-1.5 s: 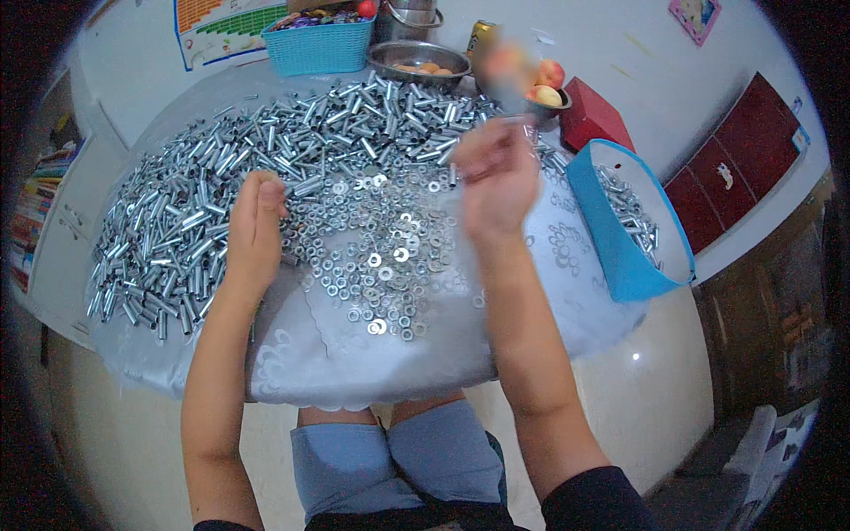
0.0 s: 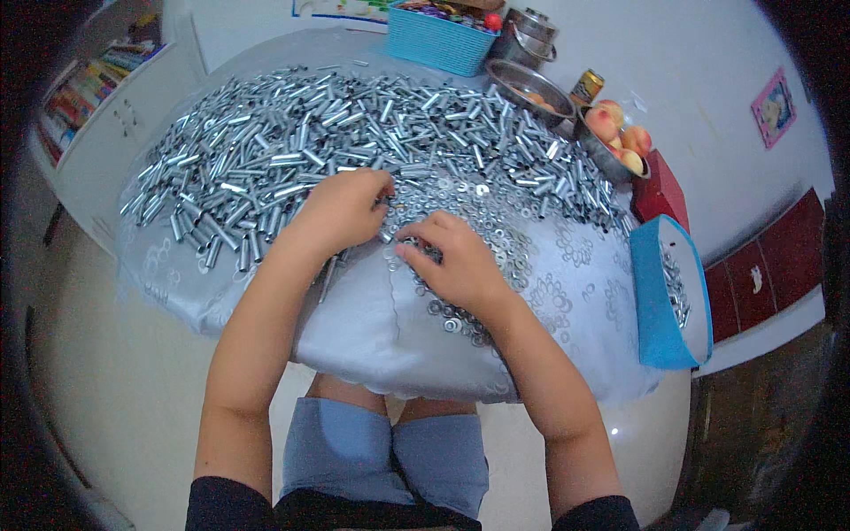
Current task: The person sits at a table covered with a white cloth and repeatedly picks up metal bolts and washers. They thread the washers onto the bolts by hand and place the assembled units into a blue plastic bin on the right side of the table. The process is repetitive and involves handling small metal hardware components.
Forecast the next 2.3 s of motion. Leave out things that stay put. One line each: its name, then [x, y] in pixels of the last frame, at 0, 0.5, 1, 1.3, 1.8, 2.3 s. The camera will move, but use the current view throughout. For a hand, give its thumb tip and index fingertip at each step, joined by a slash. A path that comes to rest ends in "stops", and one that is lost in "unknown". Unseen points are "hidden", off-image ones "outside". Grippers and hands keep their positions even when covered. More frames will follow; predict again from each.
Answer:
silver metal bolt: hidden [396, 181] [424, 194] [423, 192] [424, 182] [463, 223]
small metal washer: hidden hidden [454, 207] [447, 202] [443, 189] [475, 232]
left hand: [378, 209]/[384, 193] [388, 195]/[394, 179] [441, 205]/[452, 181] [435, 201]/[442, 178] [438, 191]/[440, 176] [454, 206]/[462, 204]
right hand: [405, 253]/[409, 237] [405, 239]/[412, 220] [439, 222]/[444, 202] [448, 215]/[449, 195] [447, 215]/[448, 189] [440, 221]/[446, 199]

